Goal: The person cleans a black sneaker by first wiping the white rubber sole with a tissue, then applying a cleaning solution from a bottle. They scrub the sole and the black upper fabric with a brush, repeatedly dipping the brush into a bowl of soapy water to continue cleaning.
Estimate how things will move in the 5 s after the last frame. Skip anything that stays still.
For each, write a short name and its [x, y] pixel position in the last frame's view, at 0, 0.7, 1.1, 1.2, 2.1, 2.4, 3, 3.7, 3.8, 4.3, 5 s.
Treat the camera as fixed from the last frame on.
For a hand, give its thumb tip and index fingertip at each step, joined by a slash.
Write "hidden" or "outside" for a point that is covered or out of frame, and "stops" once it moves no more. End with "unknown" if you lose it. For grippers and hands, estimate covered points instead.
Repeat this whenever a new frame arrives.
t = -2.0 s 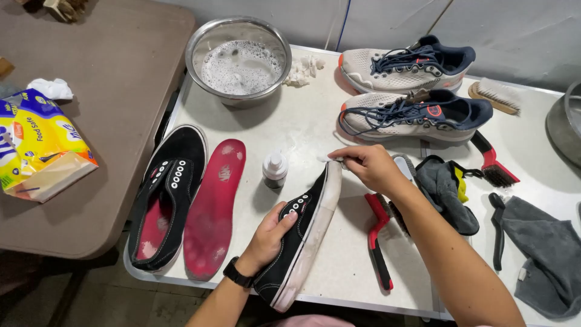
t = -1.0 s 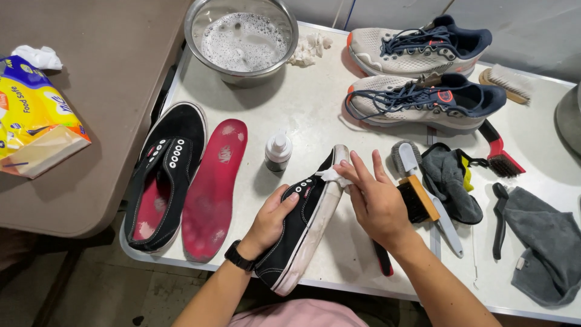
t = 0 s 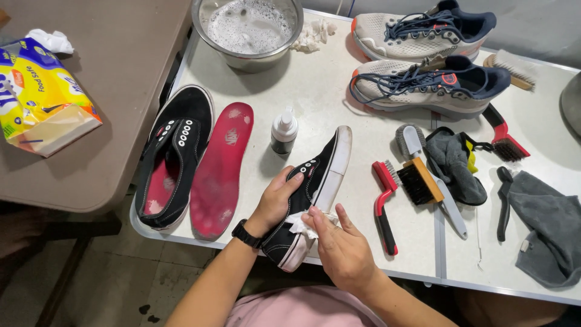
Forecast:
black sneaker with white sole: [313, 198] [311, 198] [310, 196] [309, 198] [314, 201] [321, 202] [336, 203] [339, 205] [338, 204] [338, 204] [318, 202]
crumpled white tissue: [305, 223] [296, 238] [282, 280] [321, 250] [341, 191] [355, 182] [362, 181] [324, 250] [341, 242] [317, 247] [345, 195]
left hand: [300, 173]/[309, 173] [301, 174]/[310, 175] [300, 173]/[309, 173] [300, 173]/[309, 173] [306, 185]/[315, 185] [316, 192]/[322, 185] [334, 199]/[342, 192] [337, 197]/[346, 193] [335, 197]/[345, 189] [332, 195]/[343, 185] [304, 194]/[294, 170]
right hand: [326, 237]/[317, 219] [316, 252]/[304, 232] [305, 291]/[293, 270] [335, 250]/[328, 237] [362, 194]/[352, 177] [370, 178]/[365, 164] [366, 198]/[368, 190] [336, 258]/[330, 249] [350, 251]/[346, 242] [336, 259]/[327, 248] [356, 204]/[348, 199]

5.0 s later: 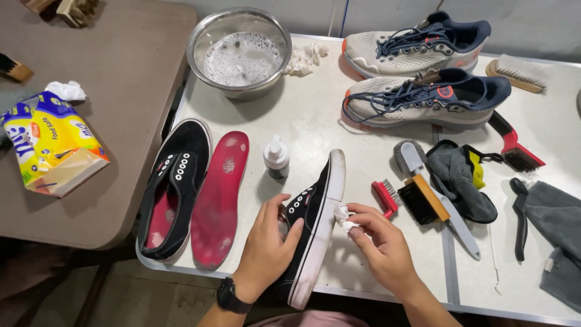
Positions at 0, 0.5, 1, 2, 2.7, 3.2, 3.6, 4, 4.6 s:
crumpled white tissue: [344, 218] [374, 153] [314, 126] stops
foam cleaner pump bottle: [277, 159] [277, 159] [279, 158] [356, 238] [355, 241] [356, 252] [358, 231] [358, 227] [357, 226]
left hand: [299, 221]/[289, 197] [332, 235]/[315, 184] [336, 235]/[322, 193] [319, 210]/[322, 170] [318, 210]/[322, 171] [315, 210]/[321, 174] [317, 210]/[323, 170] [323, 223]/[326, 172] [324, 223]/[326, 172]
right hand: [353, 229]/[344, 223] [376, 158]/[376, 152] [269, 175]/[271, 114] [337, 244]/[338, 209] [339, 246]/[338, 217] [340, 255]/[339, 224] [342, 234]/[342, 204] [341, 227]/[333, 196] [341, 230]/[333, 200]

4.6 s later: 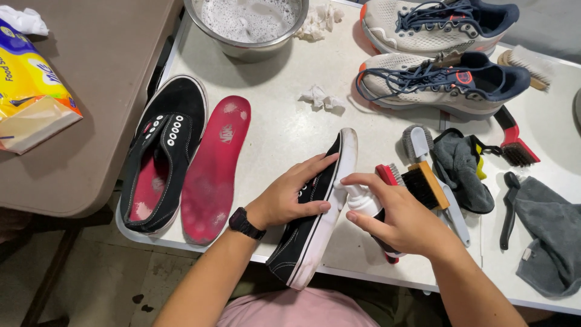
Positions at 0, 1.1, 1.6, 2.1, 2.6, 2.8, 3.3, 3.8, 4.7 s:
foam cleaner pump bottle: [369, 213] [352, 244] [358, 249] [352, 255] [404, 153] [382, 125] stops
slim black cleaning brush: [509, 211] [509, 211] [509, 211] [509, 211] [509, 211] [509, 211] [518, 200] [521, 199] [351, 239]
left hand: [332, 207]/[336, 152] [318, 183]/[333, 156] [317, 182]/[332, 156] [314, 173]/[325, 153] [316, 174]/[323, 157] [317, 172]/[324, 155] [317, 174]/[320, 157] [330, 178]/[328, 158] [319, 176]/[331, 152]
right hand: [350, 215]/[343, 183] [336, 252]/[332, 220] [341, 249]/[338, 220] [334, 261]/[330, 230] [388, 159]/[430, 104] [367, 132]/[417, 79] [521, 203]/[524, 195] [527, 211]/[526, 201] [359, 248]/[343, 226]

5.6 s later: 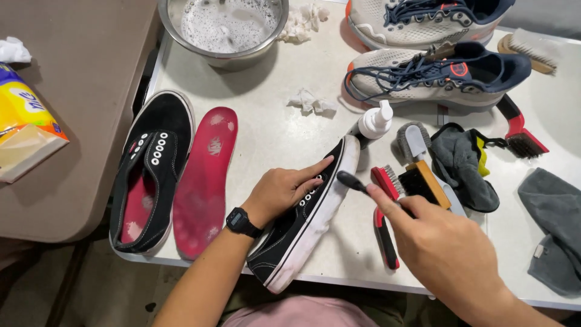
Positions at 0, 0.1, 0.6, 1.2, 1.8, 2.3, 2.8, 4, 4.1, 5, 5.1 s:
slim black cleaning brush: [386, 200] [352, 247] [369, 211] [359, 227] [365, 225] [383, 196] [374, 205] [371, 213] [336, 264] [365, 217] [351, 240]
right hand: [392, 247]/[357, 208] [378, 273]/[335, 237] [399, 230]/[354, 201] [373, 239]/[349, 220] [372, 236]/[358, 217] [389, 207]/[373, 188] [381, 214]/[365, 196] [373, 217]/[361, 201] [348, 268]/[323, 258] [368, 228]/[356, 209] [361, 249]/[338, 232]

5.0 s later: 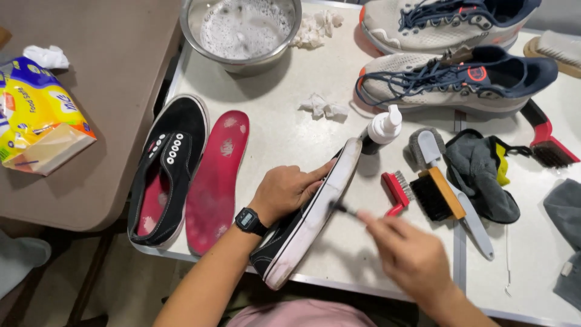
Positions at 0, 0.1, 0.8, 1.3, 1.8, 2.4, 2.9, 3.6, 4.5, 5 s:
slim black cleaning brush: [372, 223] [357, 245] [398, 221] [393, 179] [357, 221] [375, 199] [352, 207] [350, 202] [335, 228] [345, 219]
right hand: [375, 234]/[362, 214] [367, 254]/[344, 236] [414, 232]/[424, 182] [393, 171]/[390, 173] [347, 215]/[346, 222] [376, 183]/[373, 192] [347, 189]/[339, 208] [346, 188]/[341, 200] [330, 213]/[317, 235] [341, 205]/[327, 223]

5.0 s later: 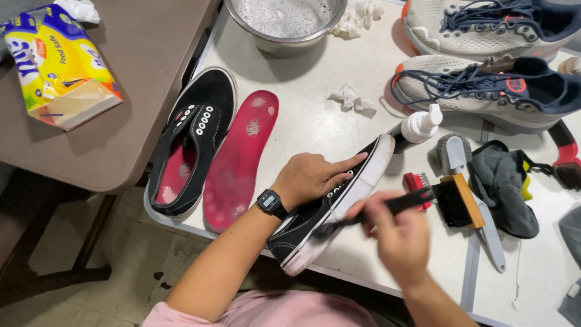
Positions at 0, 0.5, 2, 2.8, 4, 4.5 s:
slim black cleaning brush: [373, 213] [380, 206] [471, 162] [405, 203] [427, 192] [418, 196]
left hand: [348, 177]/[363, 156] [348, 177]/[363, 156] [348, 176]/[360, 156] [350, 178]/[365, 158] [328, 204]/[334, 208] [328, 215]/[342, 185]
right hand: [371, 198]/[352, 215] [373, 196]/[365, 205] [460, 161]/[469, 148] [401, 192]/[400, 196] [429, 185]/[425, 183] [412, 189]/[411, 189]

